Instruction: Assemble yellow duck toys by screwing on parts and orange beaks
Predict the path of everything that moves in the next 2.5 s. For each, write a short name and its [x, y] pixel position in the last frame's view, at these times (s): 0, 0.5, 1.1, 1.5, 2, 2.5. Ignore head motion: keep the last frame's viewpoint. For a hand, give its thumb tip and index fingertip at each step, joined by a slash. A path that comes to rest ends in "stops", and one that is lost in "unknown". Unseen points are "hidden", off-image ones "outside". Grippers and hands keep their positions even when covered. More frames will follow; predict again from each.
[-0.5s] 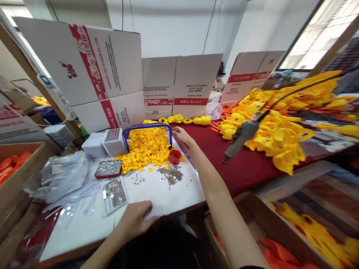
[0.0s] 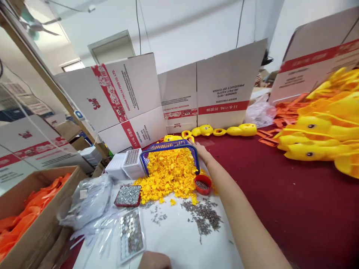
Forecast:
yellow duck body with ring handle: [175, 138] [191, 143] [159, 242] outside outside outside
left hand: outside [175, 263]/outside outside/[131, 231] outside outside outside
right hand: [186, 147]/[188, 143] [200, 153]/[198, 145] outside outside [131, 250]/[131, 250] [130, 250]/[128, 253]

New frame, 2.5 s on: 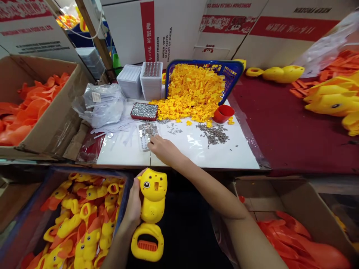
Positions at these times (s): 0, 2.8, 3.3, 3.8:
yellow duck body with ring handle: [152, 209] hidden hidden [155, 124]
right hand: [155, 146]/[151, 149] [183, 107]/[176, 106] [181, 111]/[173, 107] [186, 104]/[183, 104]

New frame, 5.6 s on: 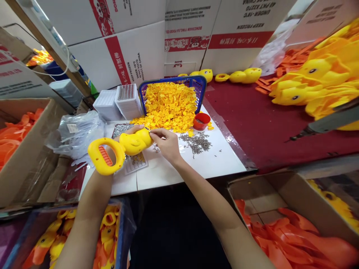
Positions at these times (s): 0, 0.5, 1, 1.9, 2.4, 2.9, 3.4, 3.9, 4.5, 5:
yellow duck body with ring handle: hidden hidden hidden [117, 151] [125, 152] [133, 153] [141, 154] [150, 161] [153, 162] [154, 165]
right hand: [150, 134]/[148, 133] [150, 134]/[147, 133] [148, 141]/[150, 140] [157, 147]/[155, 149] [157, 150]/[156, 150] [155, 147]/[154, 149] [156, 143]/[158, 143] [167, 149]/[166, 151] [170, 148]/[167, 151] [171, 151]/[170, 154]

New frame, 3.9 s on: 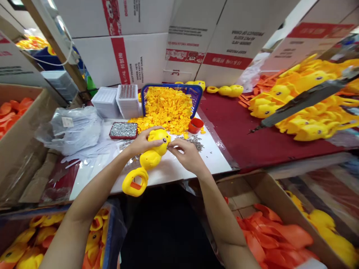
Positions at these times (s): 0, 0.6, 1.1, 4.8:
right hand: [168, 147]/[166, 150] [168, 147]/[165, 150] [169, 151]/[168, 153] [207, 133]/[204, 130]

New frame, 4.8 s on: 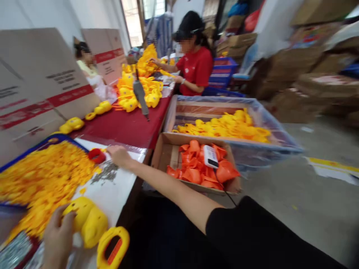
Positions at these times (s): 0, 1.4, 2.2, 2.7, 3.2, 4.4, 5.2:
yellow duck body with ring handle: hidden [98, 234] [100, 224] [96, 226] [95, 226] [102, 224] [93, 229]
gray electric screwdriver: [140, 97] [140, 97] [140, 97] [140, 97] [140, 97] [59, 143] [56, 151]
right hand: [109, 153]/[105, 154] [88, 207]/[89, 211] [106, 175]/[106, 178] [81, 205]/[89, 200] [96, 188]/[92, 186] [24, 184]/[54, 172] [34, 182]/[53, 173]

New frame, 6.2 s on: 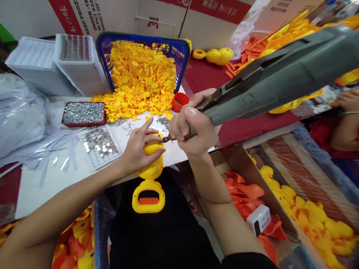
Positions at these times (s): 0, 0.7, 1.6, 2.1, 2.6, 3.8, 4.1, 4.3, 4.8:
yellow duck body with ring handle: [151, 167] [152, 167] [151, 168] [150, 167] [154, 164] [144, 156] [141, 154] [141, 161] [143, 176]
gray electric screwdriver: hidden hidden [320, 72] outside stops
orange plastic beak: hidden hidden hidden hidden hidden hidden hidden [213, 165] [179, 172]
left hand: [165, 149]/[155, 115] [167, 150]/[158, 117] [160, 154]/[165, 150] [160, 150]/[160, 148] [161, 143]/[160, 138] [159, 141]/[151, 120] [148, 127]/[150, 120] [155, 137]/[157, 131] [166, 166]/[169, 147]
right hand: [183, 104]/[195, 106] [172, 117]/[183, 117] [260, 83]/[269, 84] [258, 145]/[257, 140] [213, 176]/[210, 170] [199, 171]/[198, 165] [201, 169]/[203, 169] [211, 169]/[210, 168] [183, 178]/[173, 161]

